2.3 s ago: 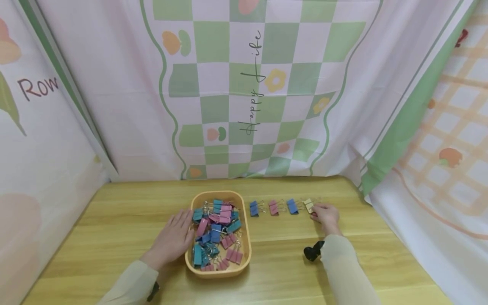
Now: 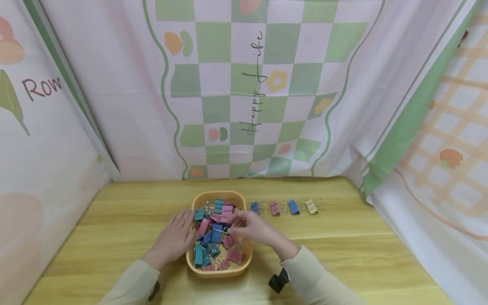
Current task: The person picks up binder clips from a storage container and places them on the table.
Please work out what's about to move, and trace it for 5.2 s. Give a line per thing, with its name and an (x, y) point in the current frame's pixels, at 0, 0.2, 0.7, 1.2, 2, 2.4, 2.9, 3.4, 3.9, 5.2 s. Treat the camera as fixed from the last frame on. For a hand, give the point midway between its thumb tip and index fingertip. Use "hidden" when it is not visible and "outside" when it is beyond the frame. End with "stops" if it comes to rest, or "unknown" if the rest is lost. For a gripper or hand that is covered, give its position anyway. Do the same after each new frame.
pink binder clip: (235, 257) (235, 257) (235, 257) (235, 260) (235, 261) (233, 255) (245, 223) (283, 189) (322, 182) (330, 210)
right hand: (238, 228) (236, 234) (236, 239) (239, 250) (240, 258) (238, 248) (253, 216) (292, 186) (334, 178) (345, 206)

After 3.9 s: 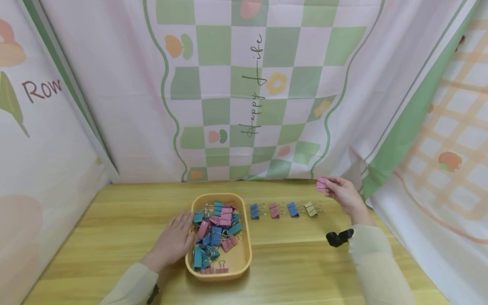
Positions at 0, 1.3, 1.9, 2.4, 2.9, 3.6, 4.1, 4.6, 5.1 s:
pink binder clip: (322, 184) (329, 212) stops
right hand: (333, 180) (345, 208) (348, 206) (347, 209) (351, 204) (325, 164) (269, 184) (230, 226) (221, 248)

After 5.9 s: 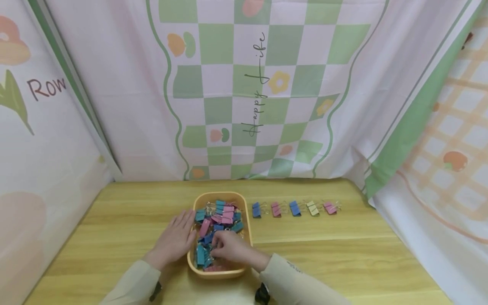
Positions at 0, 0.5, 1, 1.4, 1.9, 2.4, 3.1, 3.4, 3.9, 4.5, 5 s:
teal binder clip: (201, 256) (202, 256) (208, 246) (225, 230) (252, 214) (260, 220) (259, 226) stops
right hand: (222, 252) (225, 250) (232, 240) (250, 223) (275, 212) (284, 218) (282, 223) (282, 224) (282, 226) (283, 208) (253, 218)

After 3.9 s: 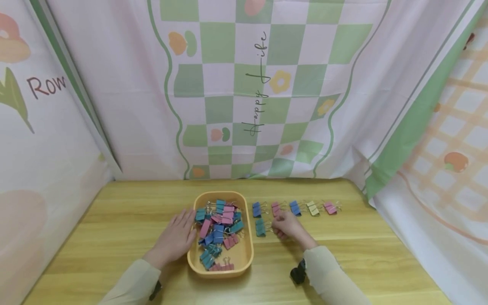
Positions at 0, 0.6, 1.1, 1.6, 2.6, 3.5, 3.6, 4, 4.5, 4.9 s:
teal binder clip: (207, 260) (207, 260) (207, 260) (207, 260) (207, 261) (212, 248) (215, 246) (229, 229) (255, 218) (271, 218)
right hand: (283, 226) (283, 208) (253, 218) (232, 235) (224, 251) (233, 239) (236, 236) (250, 222) (275, 213) (291, 212)

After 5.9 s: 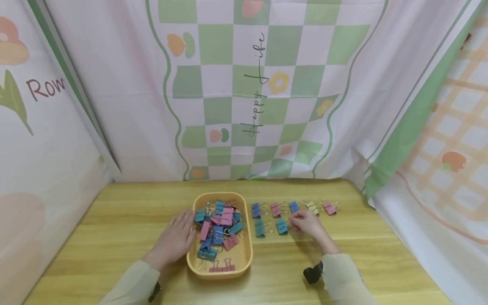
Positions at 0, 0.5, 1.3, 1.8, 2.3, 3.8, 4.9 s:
small pink binder clip: (229, 268) (229, 268) (229, 268) (229, 268) (229, 268) (227, 257) (254, 222)
right hand: (300, 220) (299, 219) (284, 203) (250, 222) (233, 244) (236, 248) (268, 213)

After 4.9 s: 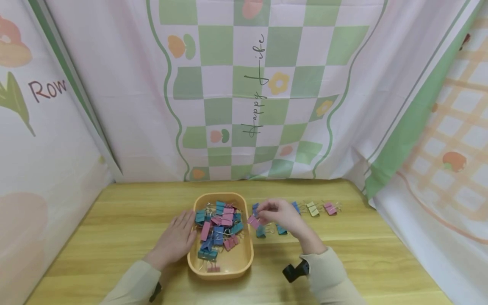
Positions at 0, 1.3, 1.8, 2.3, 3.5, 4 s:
small pink binder clip: (254, 222) (298, 218) (300, 225) stops
right hand: (268, 213) (316, 212) (316, 217) (316, 219) (221, 247) (210, 260)

